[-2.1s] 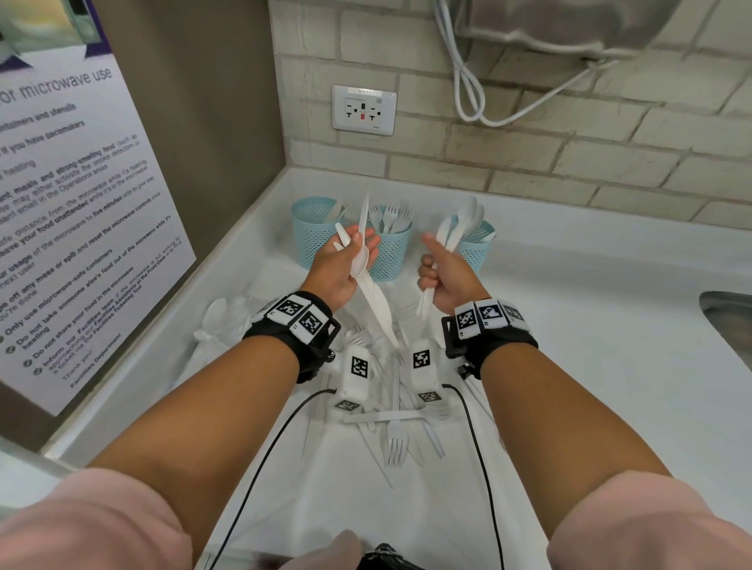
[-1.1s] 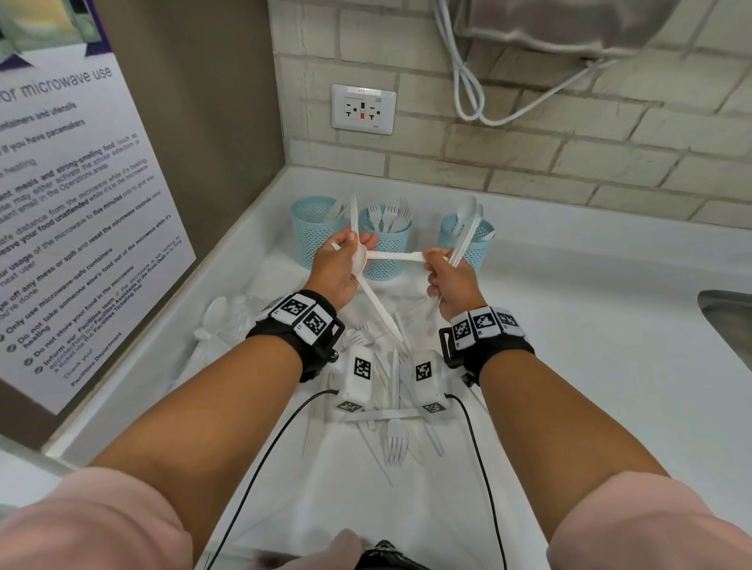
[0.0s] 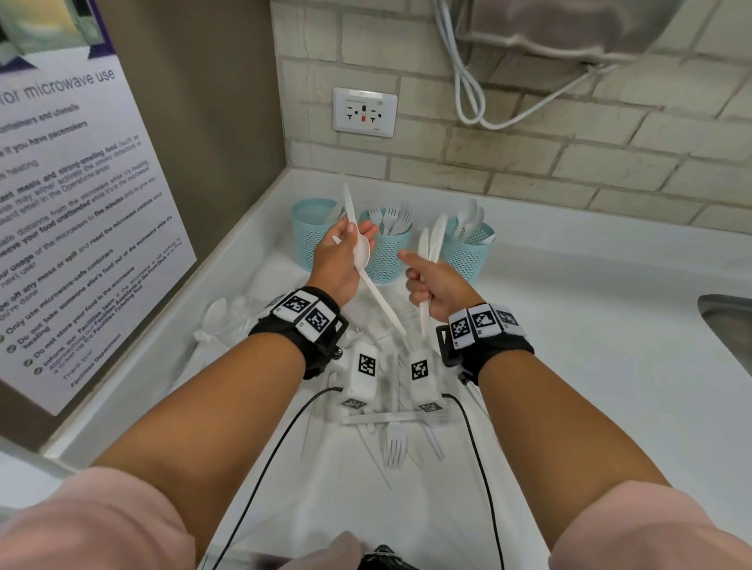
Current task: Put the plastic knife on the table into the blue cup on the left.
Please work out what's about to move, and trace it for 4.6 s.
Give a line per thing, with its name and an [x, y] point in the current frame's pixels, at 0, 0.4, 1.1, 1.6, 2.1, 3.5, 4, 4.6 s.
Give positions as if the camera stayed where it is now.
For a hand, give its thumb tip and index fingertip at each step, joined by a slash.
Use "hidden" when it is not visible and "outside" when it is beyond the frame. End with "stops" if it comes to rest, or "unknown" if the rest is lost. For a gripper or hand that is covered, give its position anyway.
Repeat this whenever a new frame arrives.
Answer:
bunch of white plastic knives: [429, 261] [404, 264] [418, 276] [440, 234] [404, 224] [338, 174] [315, 210] [315, 210]
white plastic spoon: [355, 229] [347, 217] [339, 222] [371, 261] [355, 261] [283, 211] [311, 217] [365, 250]
white plastic knife: [376, 291] [381, 293] [398, 270] [439, 226] [400, 217] [335, 175] hidden hidden
left hand: [354, 227]/[355, 217] [348, 220]/[353, 209] [340, 225]/[346, 217] [375, 254]/[383, 260] [358, 257]/[376, 259] [286, 221]/[291, 223] [301, 227]/[310, 215] [356, 236]/[363, 241]
right hand: [399, 252]/[410, 262] [366, 286]/[371, 300] [397, 274]/[389, 280] [417, 231]/[421, 218] [391, 214]/[383, 214] [320, 182]/[329, 190] [324, 170]/[328, 153] [379, 266]/[387, 278]

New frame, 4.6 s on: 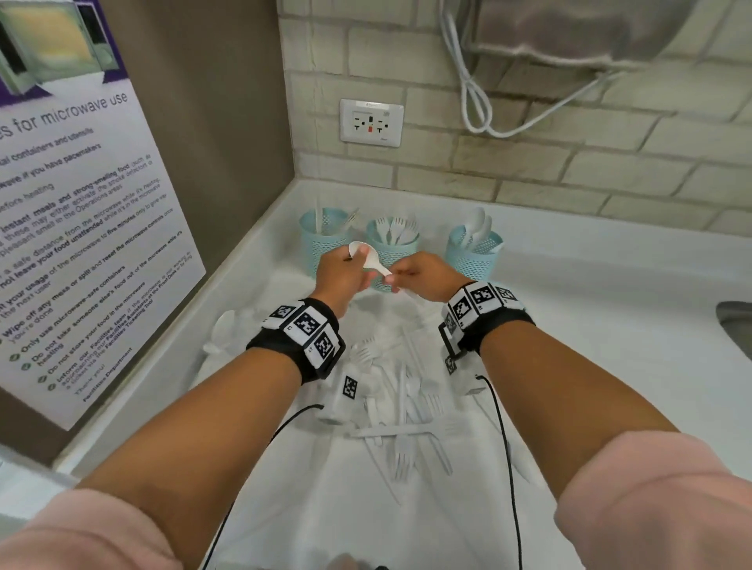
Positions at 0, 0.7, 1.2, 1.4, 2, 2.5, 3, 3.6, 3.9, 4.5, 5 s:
white plastic spoon: [372, 261] [497, 213] hidden hidden hidden hidden hidden hidden hidden hidden hidden
pair of white plastic knives: hidden hidden hidden hidden hidden hidden hidden [430, 321] [437, 281] [432, 295] [426, 293]
white plastic spoon: hidden hidden hidden hidden hidden hidden [371, 333] [374, 329] [364, 317] [383, 307] [387, 303]
white plastic spoon: hidden hidden hidden hidden hidden hidden hidden hidden [441, 283] [419, 308] [411, 304]
white plastic fork: hidden hidden hidden hidden hidden hidden hidden hidden [417, 317] [409, 310] [401, 313]
left hand: [364, 247]/[371, 252] [367, 316]/[351, 304] [334, 350]/[325, 330] [344, 371]/[333, 353] [354, 399]/[342, 354] [360, 392]/[330, 338] [366, 349]/[341, 321] [372, 314]/[374, 319] [368, 285]/[375, 289] [395, 298]/[411, 302] [412, 304]/[420, 305]
right hand: [387, 277]/[395, 289] [492, 223]/[497, 223] [435, 316]/[416, 296] [438, 324]/[424, 311] [474, 350]/[477, 351] [481, 426]/[507, 404] [450, 358]/[452, 380] [421, 347]/[432, 350] [413, 290]/[411, 297] [412, 289]/[406, 295] [401, 287]/[389, 285]

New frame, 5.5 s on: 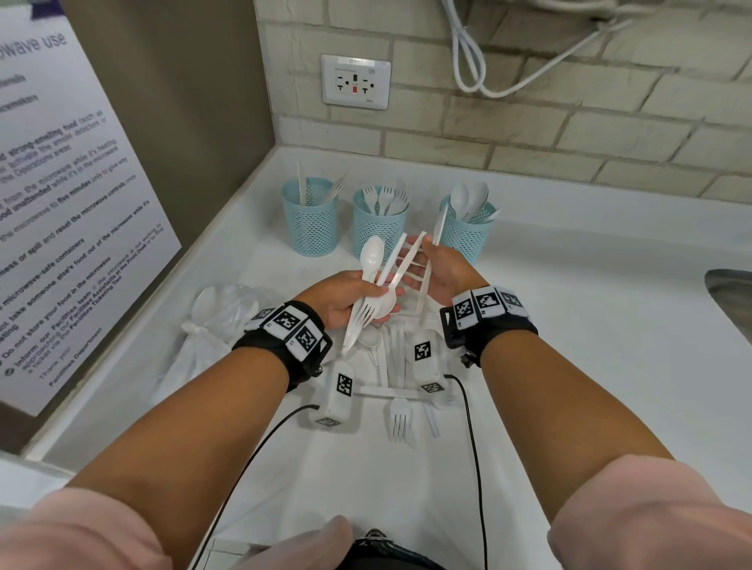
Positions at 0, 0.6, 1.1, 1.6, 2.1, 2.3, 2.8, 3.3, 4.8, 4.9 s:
pair of white plastic knives: [432, 256] [406, 232] [458, 242] [413, 274] [421, 260] [418, 250] [405, 227] [369, 193] [301, 183] [301, 183]
white plastic spoon: [367, 276] [359, 280] [333, 280] [339, 284] [347, 292] [351, 295] [345, 286] [317, 282] [322, 286] [324, 285]
white plastic spoon: [398, 276] [386, 292] [369, 241] [373, 248] [375, 250] [372, 250] [355, 253] [296, 234] [359, 251] [368, 253]
white plastic fork: [377, 286] [368, 298] [350, 266] [358, 271] [361, 274] [362, 277] [353, 277] [311, 245] [328, 261] [331, 262]
left hand: [389, 294]/[399, 284] [387, 296]/[402, 289] [356, 266]/[364, 262] [368, 271]/[372, 265] [374, 278]/[377, 275] [377, 277]/[380, 274] [370, 274]/[375, 274] [323, 247]/[324, 242] [328, 240]/[352, 249] [334, 243]/[356, 253]
right hand: [420, 235]/[401, 242] [383, 249]/[388, 257] [430, 236]/[432, 242] [399, 275]/[388, 298] [407, 252]/[403, 255] [413, 236]/[402, 237] [397, 223]/[387, 220] [347, 208]/[347, 211] [376, 226]/[393, 250] [389, 225]/[404, 257]

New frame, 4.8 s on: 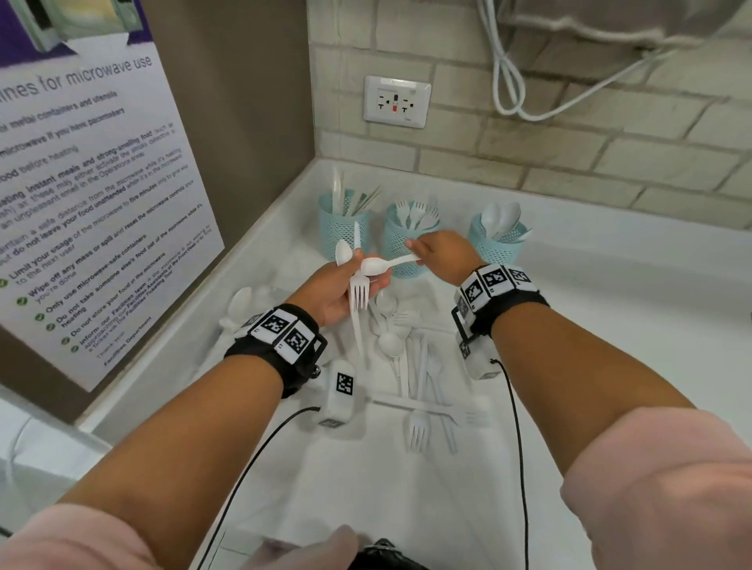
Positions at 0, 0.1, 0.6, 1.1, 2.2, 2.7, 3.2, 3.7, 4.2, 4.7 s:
white plastic spoon: [351, 294] [353, 293] [363, 295] [373, 296] [448, 256] [434, 239] [433, 221] [521, 204] hidden hidden
white plastic spoon: [389, 262] [397, 265] [431, 213] [394, 225] [495, 232] [471, 197] [453, 217] [536, 206] [505, 223] [505, 223]
white plastic fork: [358, 270] [362, 271] [384, 282] [383, 300] [382, 280] [400, 280] [392, 264] [400, 250] [390, 252] [405, 252]
left hand: [361, 250]/[383, 260] [366, 254]/[386, 264] [394, 268]/[405, 276] [408, 291]/[414, 292] [390, 275]/[397, 276] [407, 281]/[418, 278] [405, 264]/[414, 261] [407, 252]/[412, 246] [404, 253]/[401, 247] [380, 244]/[380, 241]
right hand: [407, 239]/[422, 264] [420, 240]/[432, 271] [424, 229]/[422, 238] [389, 258]/[389, 258] [476, 229]/[467, 229] [441, 207]/[433, 206] [415, 233]/[410, 247] [500, 216]/[505, 227] [488, 196]/[507, 185] [432, 261]/[429, 256]

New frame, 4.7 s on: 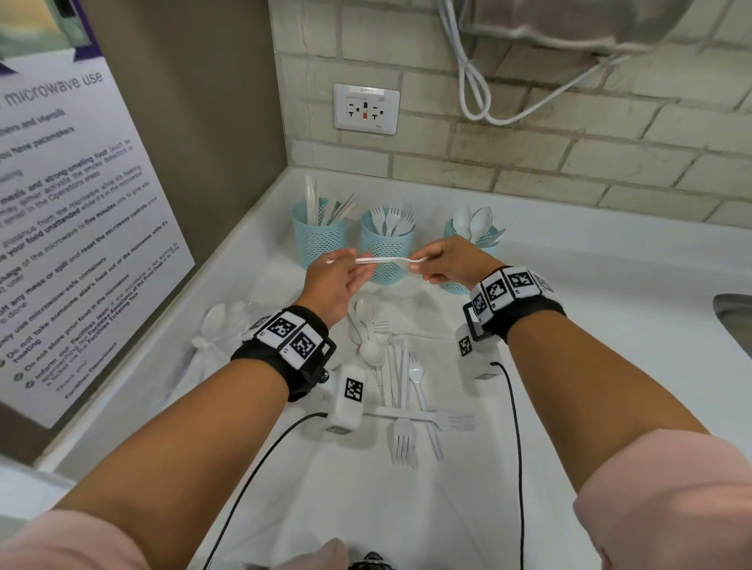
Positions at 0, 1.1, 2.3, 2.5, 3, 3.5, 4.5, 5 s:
white plastic fork: [382, 260] [403, 220] hidden hidden hidden hidden hidden hidden
bunch of white plastic forks: hidden [395, 330] [406, 341] [405, 333] [396, 265] [398, 269] [397, 219] [390, 219]
white plastic spoon: [361, 317] [361, 317] [361, 325] [359, 315] [372, 277] [372, 275] [356, 262] [378, 267]
white plastic spoon: hidden hidden [358, 358] [353, 352] [369, 325] [368, 321] [356, 299] [358, 303]
left hand: [355, 253]/[356, 249] [357, 309]/[347, 311] [368, 335]/[356, 333] [369, 321]/[362, 321] [382, 281]/[388, 288] [383, 281]/[386, 282] [365, 261]/[365, 257] [382, 271]/[381, 266]
right hand: [409, 267]/[405, 262] [402, 214]/[398, 203] [397, 338]/[420, 332] [398, 338]/[417, 340] [383, 276]/[390, 277] [387, 271]/[395, 278] [394, 209]/[412, 202] [369, 242]/[373, 244]

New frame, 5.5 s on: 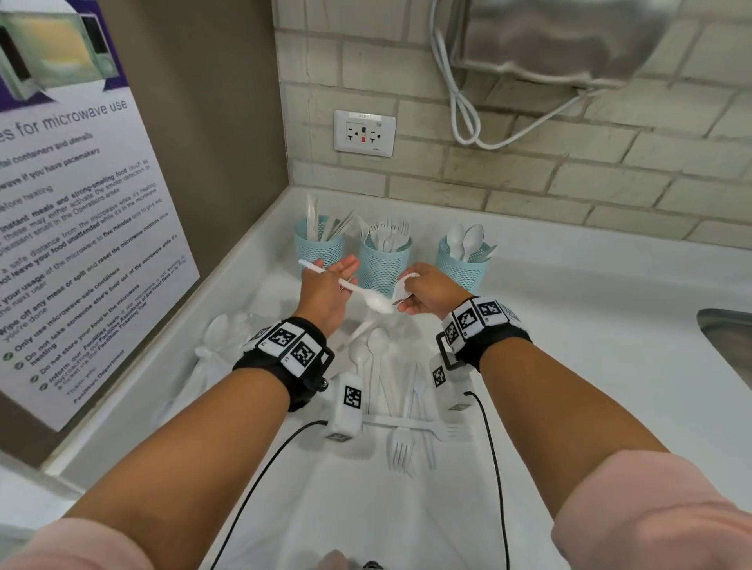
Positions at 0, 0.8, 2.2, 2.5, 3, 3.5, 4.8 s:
white plastic spoon: [394, 300] [402, 286] [470, 243] hidden hidden hidden hidden
white plastic spoon: [350, 287] [381, 277] [473, 240] hidden hidden hidden hidden
white plastic spoon: [376, 358] [376, 358] [376, 358] [376, 358] [376, 358] [391, 354] [369, 290]
bunch of white plastic cutlery: [407, 424] [407, 424] [407, 424] [407, 424] [407, 424] [408, 413] [404, 302]
left hand: [340, 272]/[316, 258] [371, 277]/[369, 270] [359, 318]/[364, 320] [356, 335]/[345, 339] [391, 380]/[353, 343] [380, 375]/[367, 369] [383, 306]/[386, 307]
right hand: [410, 286]/[399, 280] [423, 264]/[410, 279] [490, 251]/[486, 226] [467, 246]/[466, 220] [417, 395]/[450, 380] [384, 398]/[411, 391] [395, 304]/[394, 307]

